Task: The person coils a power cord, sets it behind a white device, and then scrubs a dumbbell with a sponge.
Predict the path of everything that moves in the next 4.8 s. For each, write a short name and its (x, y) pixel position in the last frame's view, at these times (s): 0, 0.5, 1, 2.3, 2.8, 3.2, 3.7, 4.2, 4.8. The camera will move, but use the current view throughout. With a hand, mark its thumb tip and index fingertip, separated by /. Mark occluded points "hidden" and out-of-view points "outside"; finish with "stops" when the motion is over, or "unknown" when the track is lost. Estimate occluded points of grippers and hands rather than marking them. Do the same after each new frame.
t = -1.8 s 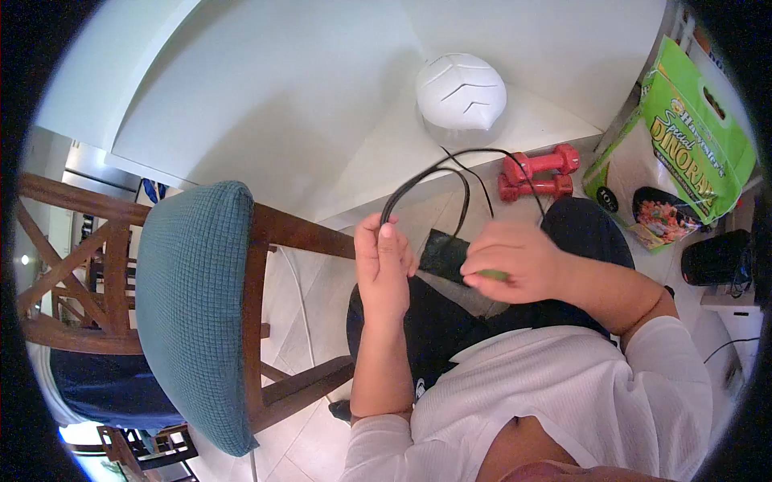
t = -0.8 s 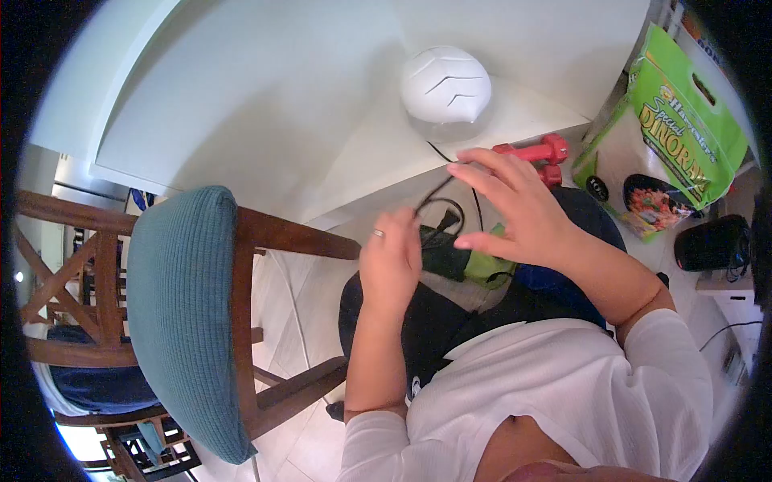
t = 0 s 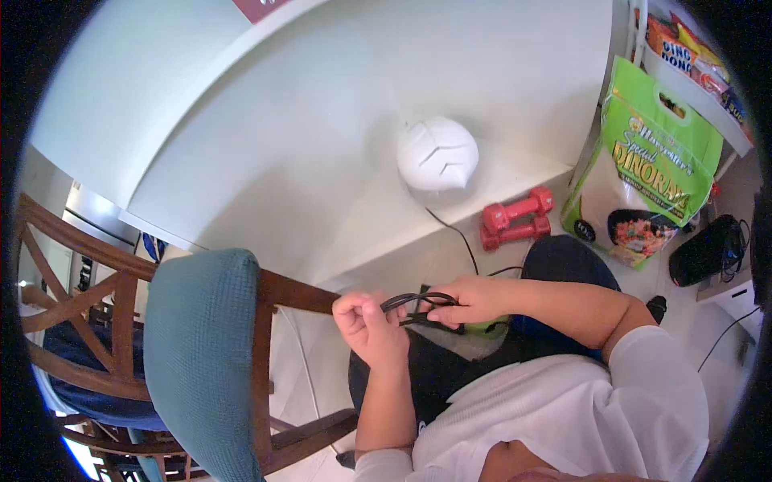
black power cord: (413, 300) (435, 286) (419, 231) (400, 253) (411, 257) (426, 245) (343, 243) (361, 250) (398, 248)
left hand: (369, 307)/(360, 300) (436, 282)/(420, 248) (392, 233)/(400, 234) (363, 249)/(362, 247) (389, 270)/(367, 256) (403, 257)/(397, 240) (311, 259)/(303, 247) (372, 260)/(376, 258) (370, 252)/(371, 242)
right hand: (435, 317)/(426, 311) (445, 300)/(433, 265) (442, 245)/(446, 222) (438, 261)/(445, 253) (426, 245)/(414, 229) (439, 274)/(423, 215) (409, 281)/(389, 235) (399, 273)/(385, 242) (418, 237)/(403, 213)

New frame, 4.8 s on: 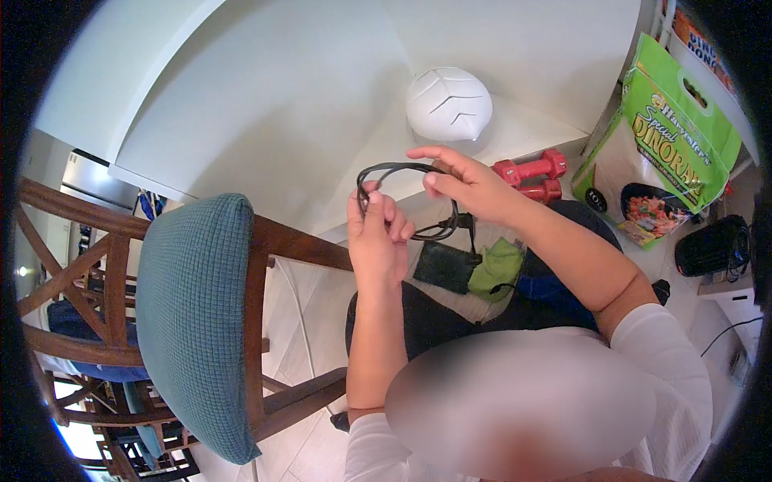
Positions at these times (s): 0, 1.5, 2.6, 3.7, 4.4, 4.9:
black power cord: (408, 193) (414, 195) (415, 179) (373, 183) (384, 186) (380, 177)
left hand: (376, 195)/(377, 185) (380, 203)/(371, 178) (421, 224)/(387, 196) (376, 207)/(359, 208) (378, 179)/(368, 170) (370, 188)/(366, 178)
right hand: (430, 181)/(414, 156) (461, 239)/(437, 160) (426, 165)/(414, 142) (384, 147)/(374, 164) (375, 176)/(376, 166) (390, 172)/(376, 160)

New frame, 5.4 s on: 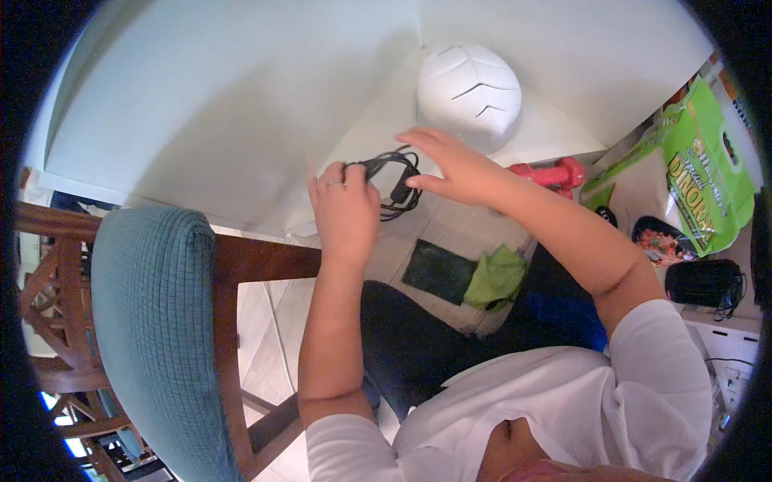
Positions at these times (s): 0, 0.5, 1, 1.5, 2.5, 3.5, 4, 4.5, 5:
black power cord: (388, 181) (346, 105) (375, 70) (391, 54) (406, 52) (388, 42) (388, 42) (394, 21) (386, 8)
white dome-shaped device: (468, 96) (468, 96) (468, 96) (468, 96) (458, 87) (429, 55) (430, 53) (430, 50) (417, 43)
left hand: (364, 182)/(357, 173) (323, 112)/(320, 113) (360, 67)/(373, 65) (390, 92)/(393, 94) (482, 160)/(488, 125) (455, 108)/(460, 78) (373, 57)/(372, 56) (371, 26)/(398, 36) (365, 28)/(364, 28)
right hand: (416, 179)/(405, 146) (474, 165)/(476, 165) (379, 59)/(358, 58) (408, 34)/(391, 36) (420, 47)/(409, 47) (417, 9)/outside (439, 51)/(442, 17) (442, 49)/(445, 14) (420, 34)/(431, 6)

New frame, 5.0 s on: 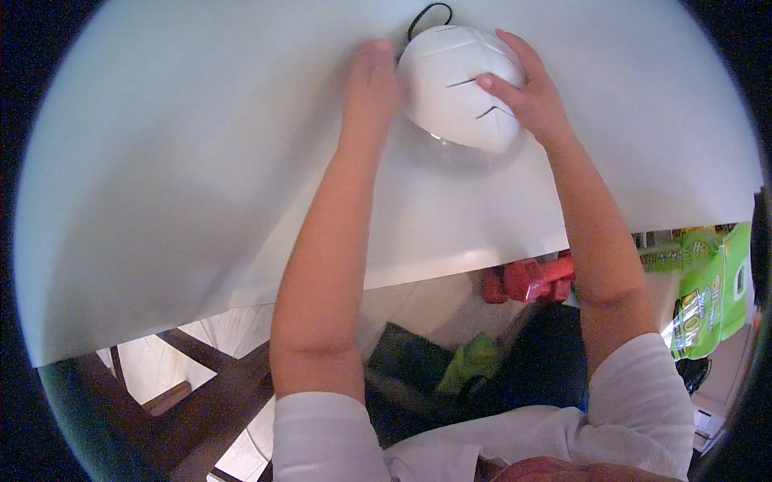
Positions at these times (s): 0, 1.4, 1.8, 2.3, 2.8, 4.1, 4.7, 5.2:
white dome-shaped device: (462, 90) (462, 108) stops
red dumbbell: (543, 274) (543, 274) (543, 274) (540, 278) (516, 333) (382, 374) (410, 376) (409, 382)
light green cloth: (472, 363) (472, 363) (472, 363) (472, 363) (472, 363) (495, 438) (362, 388) (359, 431)
left hand: (393, 50)/(385, 45) (464, 226)/(420, 173) (432, 394)/(422, 365) (425, 429)/(418, 405) (486, 411)/(466, 378) (391, 384)/(387, 378) (413, 374)/(414, 366) (420, 380)/(419, 377)
right hand: (476, 84)/(498, 40) (576, 174)/(565, 140) (589, 327)/(594, 303) (549, 296)/(546, 275) (517, 371)/(525, 347) (518, 473)/(515, 457) (359, 387)/(354, 360) (374, 421)/(355, 403)

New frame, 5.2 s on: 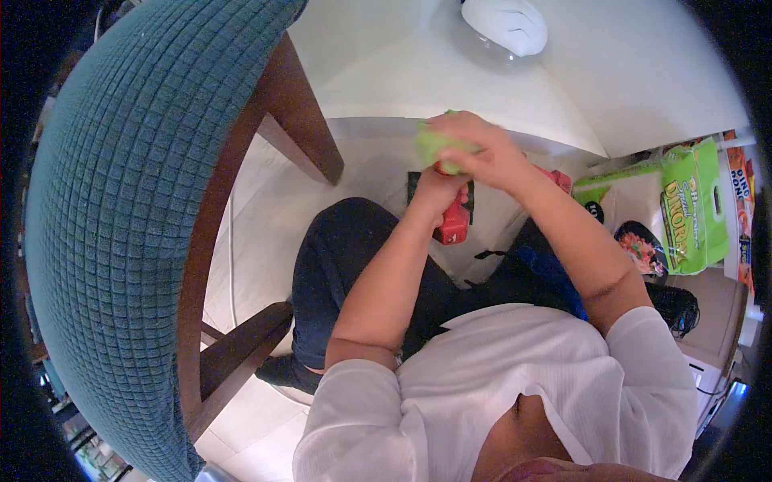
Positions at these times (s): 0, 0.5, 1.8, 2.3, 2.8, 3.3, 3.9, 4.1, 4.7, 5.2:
red dumbbell: (449, 199) (452, 196) (449, 197) (429, 177) (447, 178) (425, 173) (428, 172) (438, 181) (437, 190) (441, 181)
light green cloth: (442, 142) (449, 137) (451, 148) (511, 196) stops
dark green scouring sponge: (417, 188) (417, 188) (417, 188) (417, 188) (441, 185) (460, 183) (494, 122) (449, 121) (436, 129) (462, 121)
left hand: (469, 172)/(467, 172) (472, 173)/(469, 178) (468, 170)/(465, 172) (447, 161)/(443, 165) (460, 164)/(465, 165) (435, 149)/(429, 154) (447, 158)/(436, 155) (460, 165)/(451, 161) (462, 170)/(453, 155) (462, 171)/(452, 159)
right hand: (449, 150)/(437, 127) (449, 131)/(445, 114) (448, 140)/(444, 115) (497, 186)/(493, 160) (477, 165)/(451, 178) (471, 216)/(454, 184) (496, 124)/(492, 122) (463, 128)/(465, 104) (443, 131)/(441, 119) (473, 119)/(460, 115)

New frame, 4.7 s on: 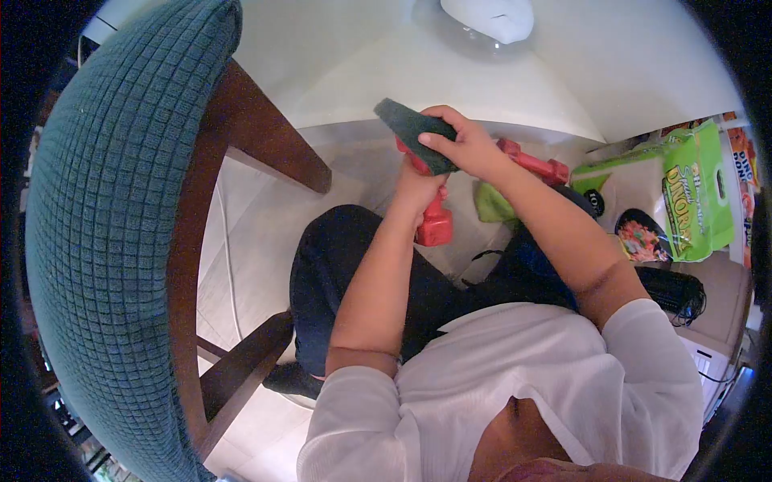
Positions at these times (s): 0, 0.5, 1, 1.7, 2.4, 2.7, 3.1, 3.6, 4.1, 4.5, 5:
red dumbbell: (425, 193) (428, 183) (431, 184) (439, 187) (443, 191) (443, 194) (444, 189) (446, 197) (445, 187) (444, 198) (443, 189)
dark green scouring sponge: (416, 133) (443, 122) (452, 102) (455, 109) (435, 124) (446, 150) (443, 133) (442, 155) (464, 125) (433, 157) (445, 149)
left hand: (449, 171)/(438, 156) (449, 172)/(438, 159) (452, 175)/(440, 162) (458, 176)/(455, 173) (458, 179)/(454, 177) (459, 173)/(456, 176) (459, 173)/(454, 170) (458, 174)/(461, 175) (460, 177)/(456, 174) (451, 159)/(453, 153) (457, 167)/(456, 159)
right hand: (424, 133)/(421, 121) (454, 118)/(441, 114) (461, 90)/(444, 92) (466, 93)/(448, 93) (440, 109)/(434, 113) (446, 132)/(432, 119) (437, 114)/(435, 112) (439, 136)/(430, 122) (472, 100)/(458, 98) (429, 128)/(421, 119) (441, 110)/(432, 116)

